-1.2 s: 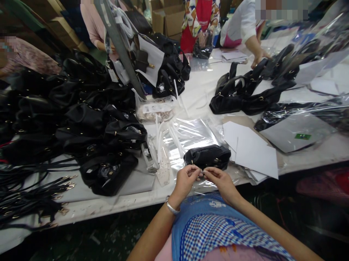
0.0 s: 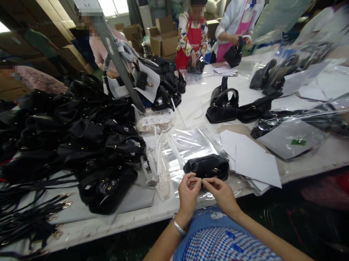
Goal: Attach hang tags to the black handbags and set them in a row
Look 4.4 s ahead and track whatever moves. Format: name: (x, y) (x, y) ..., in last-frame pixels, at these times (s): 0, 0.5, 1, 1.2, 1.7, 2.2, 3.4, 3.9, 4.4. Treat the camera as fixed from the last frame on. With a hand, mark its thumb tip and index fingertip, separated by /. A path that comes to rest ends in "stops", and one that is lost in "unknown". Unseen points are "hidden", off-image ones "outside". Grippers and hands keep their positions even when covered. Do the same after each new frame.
small white hang tag with string: (206, 186) (206, 185) (206, 186) (206, 186) (201, 182) (203, 185) (205, 170) hidden hidden
left hand: (201, 180)/(196, 175) (201, 180)/(195, 172) (200, 179)/(195, 171) (201, 180)/(198, 174) (200, 185)/(196, 173) (202, 185)/(192, 172) (206, 171)/(203, 166) (201, 168)/(200, 165) (202, 169)/(201, 168)
right hand: (204, 183)/(202, 182) (205, 181)/(203, 179) (204, 182)/(202, 181) (204, 182)/(202, 181) (209, 182)/(207, 182) (210, 191)/(208, 183) (215, 172)/(213, 173) (219, 172)/(214, 164) (217, 178)/(213, 176)

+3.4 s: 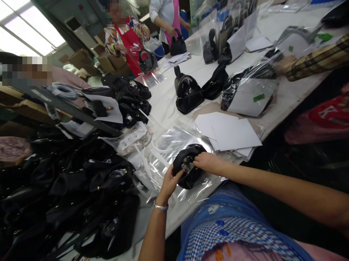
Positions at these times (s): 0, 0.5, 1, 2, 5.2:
black handbag: (189, 165) (192, 165) (192, 165) (192, 166) (203, 170)
left hand: (185, 170)/(183, 165) (183, 167)/(182, 164) (186, 167)/(185, 165) (183, 180)/(177, 177) (191, 171)/(189, 156)
right hand: (198, 164)/(197, 165) (202, 161)/(195, 156) (201, 168)/(198, 168) (200, 176)/(187, 172) unknown

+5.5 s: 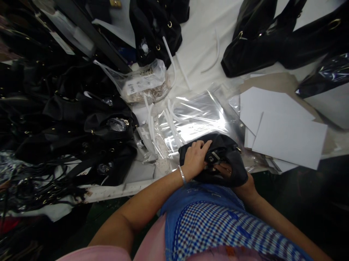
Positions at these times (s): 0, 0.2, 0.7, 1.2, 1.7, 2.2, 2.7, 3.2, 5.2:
left hand: (206, 159)/(212, 142) (205, 160)/(213, 142) (212, 164)/(210, 147) (210, 159)/(208, 151) (206, 160)/(208, 154) (204, 155)/(207, 151) (208, 153)/(206, 142) (205, 154)/(205, 148) (209, 161)/(204, 155)

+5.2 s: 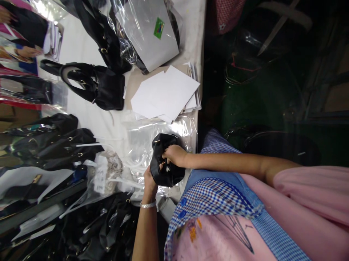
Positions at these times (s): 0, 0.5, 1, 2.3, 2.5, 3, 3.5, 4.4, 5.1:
black handbag: (168, 159) (169, 160) (165, 161) (149, 151) (151, 148) (148, 153) (148, 153) (148, 148) (148, 148)
long white strip: hidden hidden hidden hidden hidden (140, 189) (135, 197) (146, 171) (138, 160)
left hand: (162, 165)/(162, 163) (166, 166)/(162, 160) (161, 167)/(157, 162) (137, 142)/(131, 134) (137, 138)/(133, 132) (145, 179)/(141, 181) (125, 193)/(130, 186) (148, 183)/(145, 165) (139, 173)/(137, 168)
right hand: (168, 160)/(166, 160) (168, 160)/(166, 161) (162, 163)/(160, 162) (144, 139)/(136, 132) (144, 137)/(136, 131) (154, 150)/(155, 144) (137, 167)/(140, 161) (137, 154)/(131, 156) (129, 145)/(128, 142)

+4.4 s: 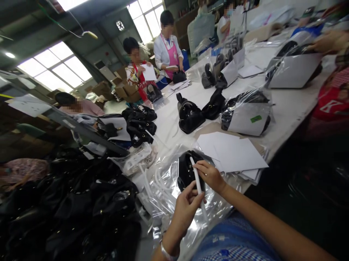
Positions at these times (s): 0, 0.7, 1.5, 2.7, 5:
black handbag: (192, 171) (189, 171) (189, 171) (190, 174) (197, 97)
long white strip: (198, 185) (190, 173) (187, 163) hidden (160, 100)
left hand: (204, 193)/(199, 180) (192, 181)/(188, 177) (186, 178)/(190, 177) (178, 157)/(184, 158) (162, 100)/(161, 97)
right hand: (198, 169)/(192, 166) (190, 158)/(188, 156) (187, 170)/(187, 167) (187, 160)/(183, 159) unknown

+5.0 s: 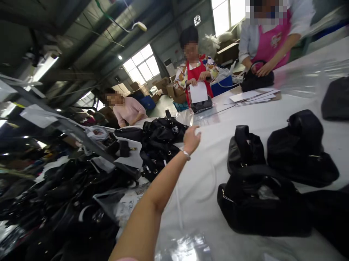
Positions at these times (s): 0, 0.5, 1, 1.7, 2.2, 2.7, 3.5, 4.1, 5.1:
black handbag: (162, 153) (165, 152) (129, 199) hidden outside stops
left hand: (201, 132)/(202, 126) (155, 140)/(158, 141) (114, 162)/(121, 149) unknown

